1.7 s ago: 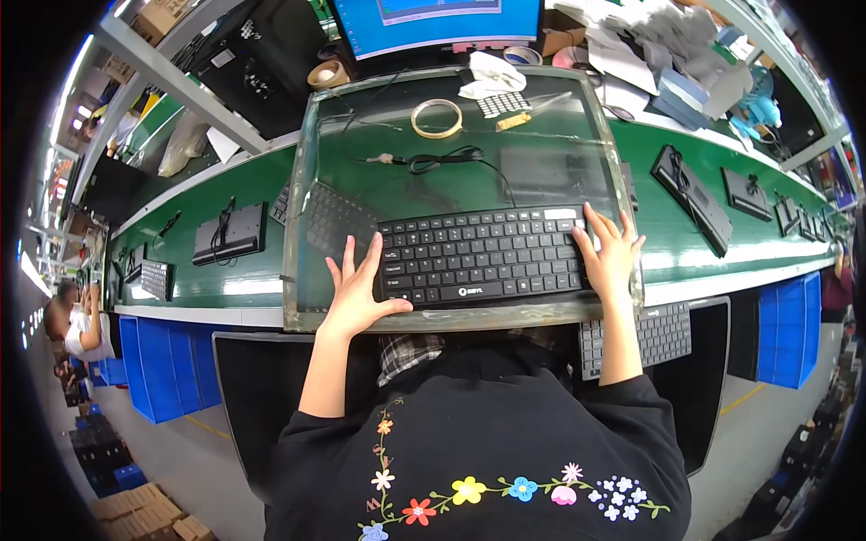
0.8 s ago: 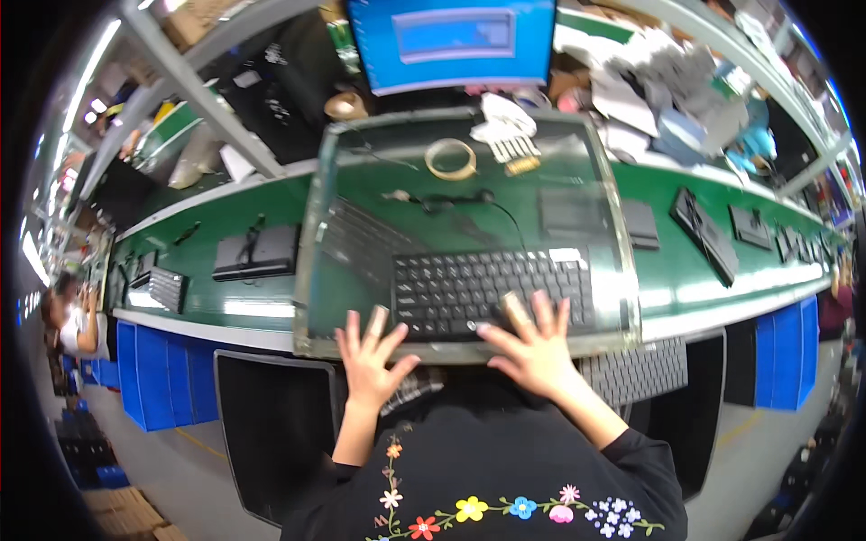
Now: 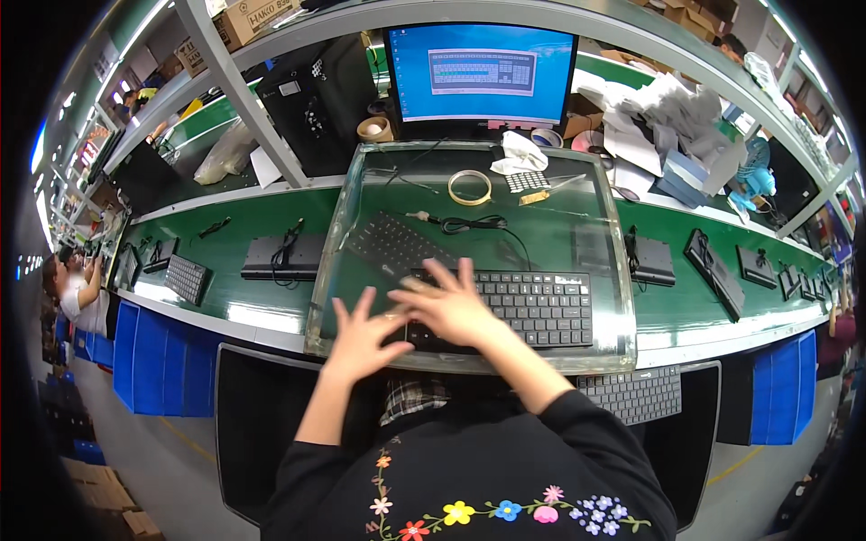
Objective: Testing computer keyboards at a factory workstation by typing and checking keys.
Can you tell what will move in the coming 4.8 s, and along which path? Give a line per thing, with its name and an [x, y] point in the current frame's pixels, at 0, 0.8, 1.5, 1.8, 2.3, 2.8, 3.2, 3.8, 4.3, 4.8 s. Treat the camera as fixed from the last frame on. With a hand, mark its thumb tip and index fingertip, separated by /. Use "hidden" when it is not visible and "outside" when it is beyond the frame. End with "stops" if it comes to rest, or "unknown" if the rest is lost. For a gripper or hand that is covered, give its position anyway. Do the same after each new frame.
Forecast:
black wired keyboard: [501, 310] [501, 310] [501, 310] [501, 310] [501, 310] [507, 314] [505, 335] [612, 313] [669, 266] [669, 266]
black wired keyboard: [399, 250] [399, 250] [399, 250] [399, 250] [399, 250] [399, 250] [549, 256] [733, 353] [648, 317] [494, 304]
USB extension cable socket: [421, 215] [421, 215] [421, 215] [431, 214] [449, 212] [420, 233] stops
left hand: [410, 350]/[407, 315] [446, 334]/[438, 299] [388, 326]/[387, 316] [430, 228]/[434, 210] [453, 224]/[452, 206] [420, 315]/[408, 288] [409, 372]/[392, 329] [530, 300]/[532, 289] [514, 318]/[520, 277] [408, 311]/[395, 283]
right hand: [415, 316]/[401, 296] [476, 317]/[469, 289] [593, 324]/[592, 306] [575, 339]/[575, 323] [623, 301]/[610, 309] [592, 293]/[579, 299] [585, 293]/[575, 299] [749, 427]/[750, 414] [686, 382]/[701, 356] [554, 371]/[528, 351]

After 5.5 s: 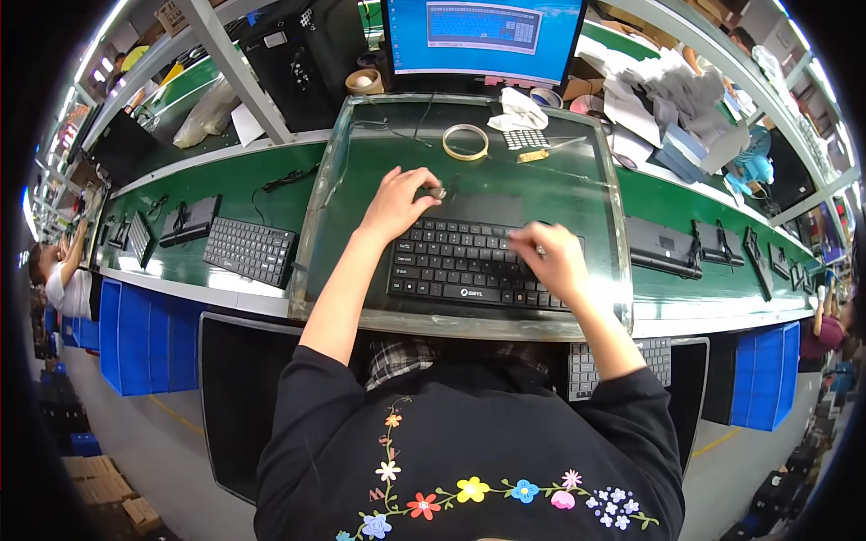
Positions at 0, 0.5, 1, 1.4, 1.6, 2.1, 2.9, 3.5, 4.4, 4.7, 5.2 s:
black wired keyboard: [484, 265] [484, 265] [484, 265] [503, 273] [497, 270] [496, 268] [472, 306] [484, 268] stops
USB extension cable socket: [437, 192] [441, 190] [417, 191] [406, 176] stops
left hand: [433, 203]/[432, 188] [437, 199]/[444, 184] [417, 198]/[419, 183] [422, 283]/[402, 251] [421, 313]/[399, 247] [429, 274]/[403, 217] [415, 317]/[388, 273] [405, 233]/[388, 213] [395, 280]/[385, 251] [539, 303]/[548, 269] [452, 274]/[451, 238]
right hand: [513, 251]/[518, 244] [484, 201]/[486, 203] [495, 215]/[503, 187] [583, 297]/[597, 283] [580, 270]/[591, 255] [583, 297]/[588, 291] [549, 220]/[553, 203] [573, 309]/[577, 302] [383, 279]/[382, 260] [553, 256]/[555, 235] [476, 267]/[474, 235]

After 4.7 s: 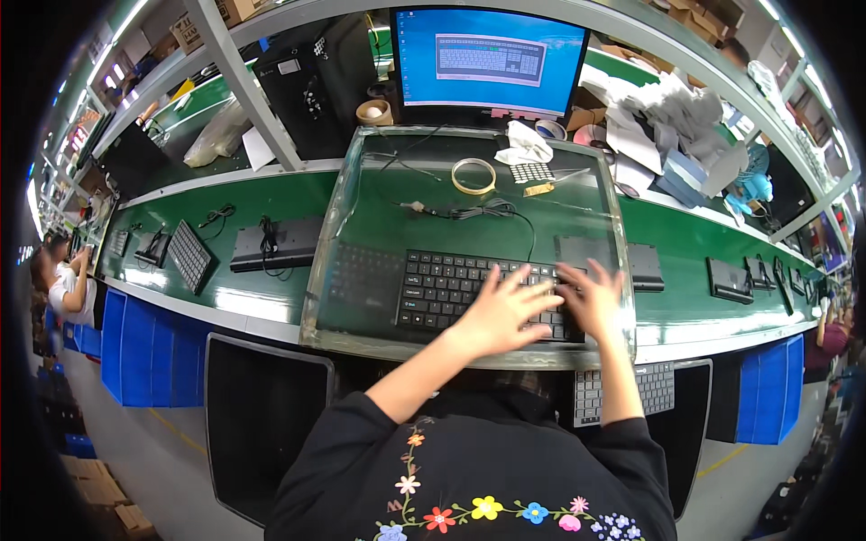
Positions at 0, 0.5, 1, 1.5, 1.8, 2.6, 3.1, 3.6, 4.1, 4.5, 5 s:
black wired keyboard: [490, 296] [490, 296] [490, 296] [490, 296] [490, 296] [490, 296] [497, 307] [545, 343] [662, 281] [676, 289] [676, 289]
black wired keyboard: [368, 277] [368, 277] [368, 277] hidden hidden hidden [515, 277] [654, 317] [748, 399] [561, 304] [474, 292]
left hand: [545, 334]/[554, 300] [460, 306]/[460, 271] [389, 329]/[384, 291] [479, 362]/[486, 331] [368, 313]/[359, 281] [450, 215]/[453, 182] [398, 319]/[392, 283] [454, 363]/[454, 338] [622, 267]/[612, 249] [461, 294]/[462, 265] [387, 256]/[385, 239]
right hand: [558, 287]/[561, 266] [484, 299]/[482, 268] [403, 329]/[392, 292] [550, 314]/[558, 296] [596, 321]/[601, 303] [630, 292]/[615, 289] [593, 284]/[582, 285] [691, 336]/[684, 329] [725, 453]/[730, 434] [633, 324]/[640, 308] [526, 373]/[509, 364]

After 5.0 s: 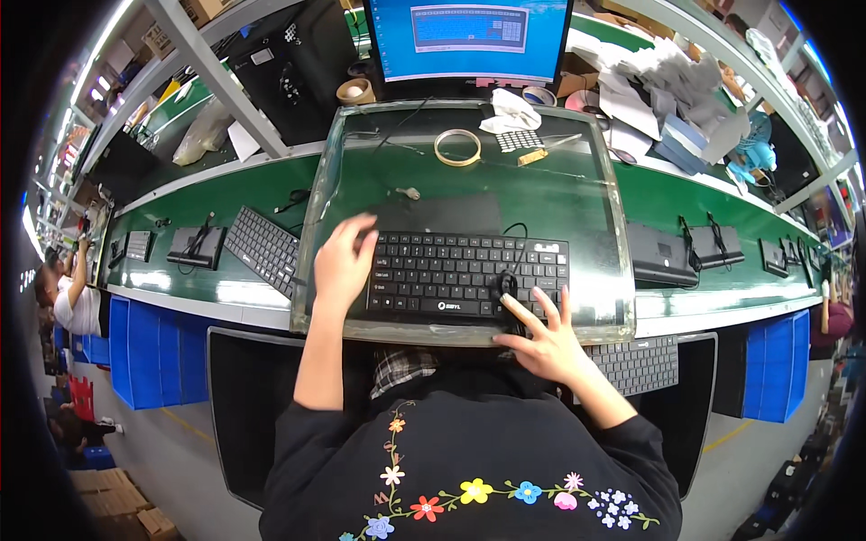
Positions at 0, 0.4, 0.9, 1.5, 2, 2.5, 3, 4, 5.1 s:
black wired keyboard: [468, 277] [468, 277] [468, 277] [468, 277] [468, 277] [493, 268] [505, 269] stops
USB extension cable socket: [410, 193] [419, 190] [422, 195] [417, 199] [426, 195] [446, 192] stops
left hand: [373, 236]/[370, 220] [410, 193]/[416, 182] [420, 202]/[424, 189] [421, 201]/[425, 188] [425, 199]/[431, 187] [418, 279]/[395, 255] [428, 318]/[402, 253] [421, 317]/[414, 284] [550, 325]/[561, 284]
right hand: [520, 348]/[502, 340] [488, 258]/[490, 243] [498, 255]/[499, 241] [445, 226]/[449, 219] [453, 201]/[454, 193] [585, 291]/[596, 278] [590, 271]/[597, 262] [437, 302]/[442, 286] [610, 260]/[620, 239]

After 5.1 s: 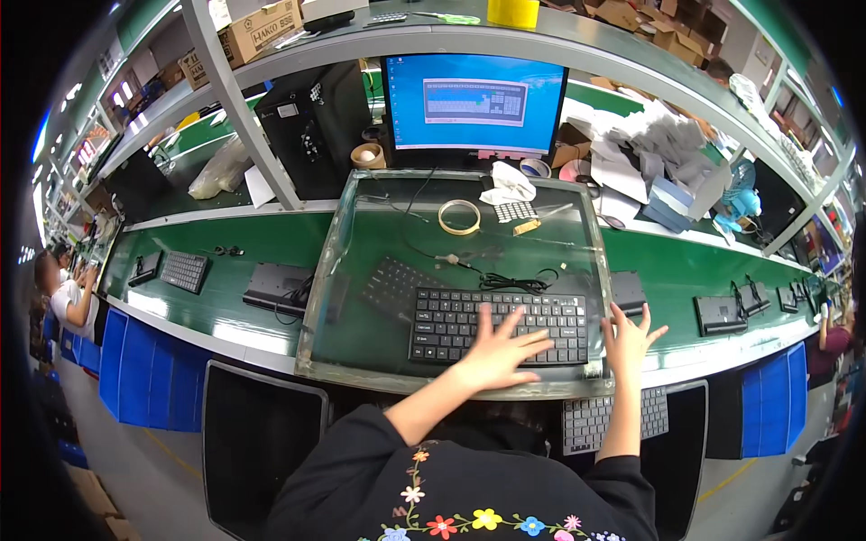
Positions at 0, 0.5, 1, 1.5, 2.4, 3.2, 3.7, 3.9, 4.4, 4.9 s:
black wired keyboard: [498, 327] [498, 327] [498, 327] [500, 328] [497, 327] [585, 322] [658, 314] [665, 307] stops
black wired keyboard: [402, 288] [402, 288] [402, 288] [402, 288] [402, 288] [663, 343] [720, 427] [647, 383] [471, 336] [472, 331]
USB extension cable socket: [451, 258] [451, 258] [451, 258] [451, 258] [442, 233] [412, 260] stops
left hand: [539, 380]/[550, 342] [531, 380]/[544, 347] [431, 361]/[424, 317] [457, 374]/[470, 368] [438, 238]/[437, 234] [492, 322]/[508, 308] [622, 329]/[640, 327] [593, 300]/[607, 299] [388, 326]/[373, 297] [410, 268]/[415, 252]
right hand: [596, 319]/[606, 299] [565, 350]/[569, 326] [504, 347]/[507, 322] [578, 308]/[592, 282] [611, 330]/[604, 325] [677, 381]/[673, 376] [707, 493]/[713, 465] [713, 443]/[716, 411] [570, 329]/[578, 323] [565, 352]/[578, 354]

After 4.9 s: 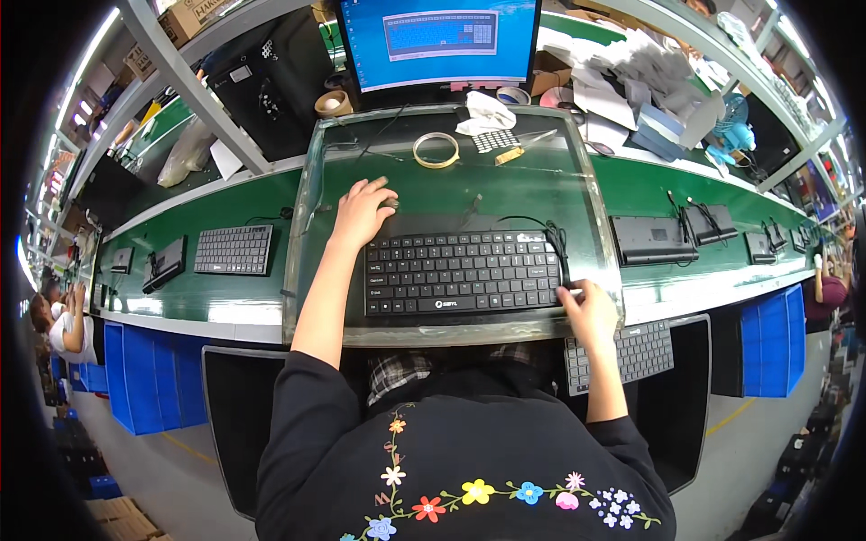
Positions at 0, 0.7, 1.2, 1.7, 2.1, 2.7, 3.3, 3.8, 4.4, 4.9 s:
black wired keyboard: [464, 273] [464, 273] [464, 273] [464, 273] [455, 274] [477, 283] [467, 307] [467, 313] [458, 288] [464, 285]
USB extension cable socket: [390, 202] [432, 198] [438, 199] [432, 199] [378, 199] stops
left hand: [388, 212]/[392, 195] [435, 209]/[434, 192] [432, 209]/[443, 194] [426, 211]/[435, 193] [385, 257]/[370, 224] [401, 317]/[379, 269] [386, 303]/[367, 278] [416, 326]/[380, 283] [374, 301]/[359, 275] [391, 322]/[377, 295]
right hand: [562, 287]/[575, 289] [454, 182]/[469, 187] [444, 185]/[453, 186] [458, 208]/[463, 197] [508, 257]/[521, 237] [567, 276]/[576, 263] [567, 318]/[570, 318] [524, 223]/[523, 205] [518, 267]/[523, 251] [546, 299]/[557, 276]

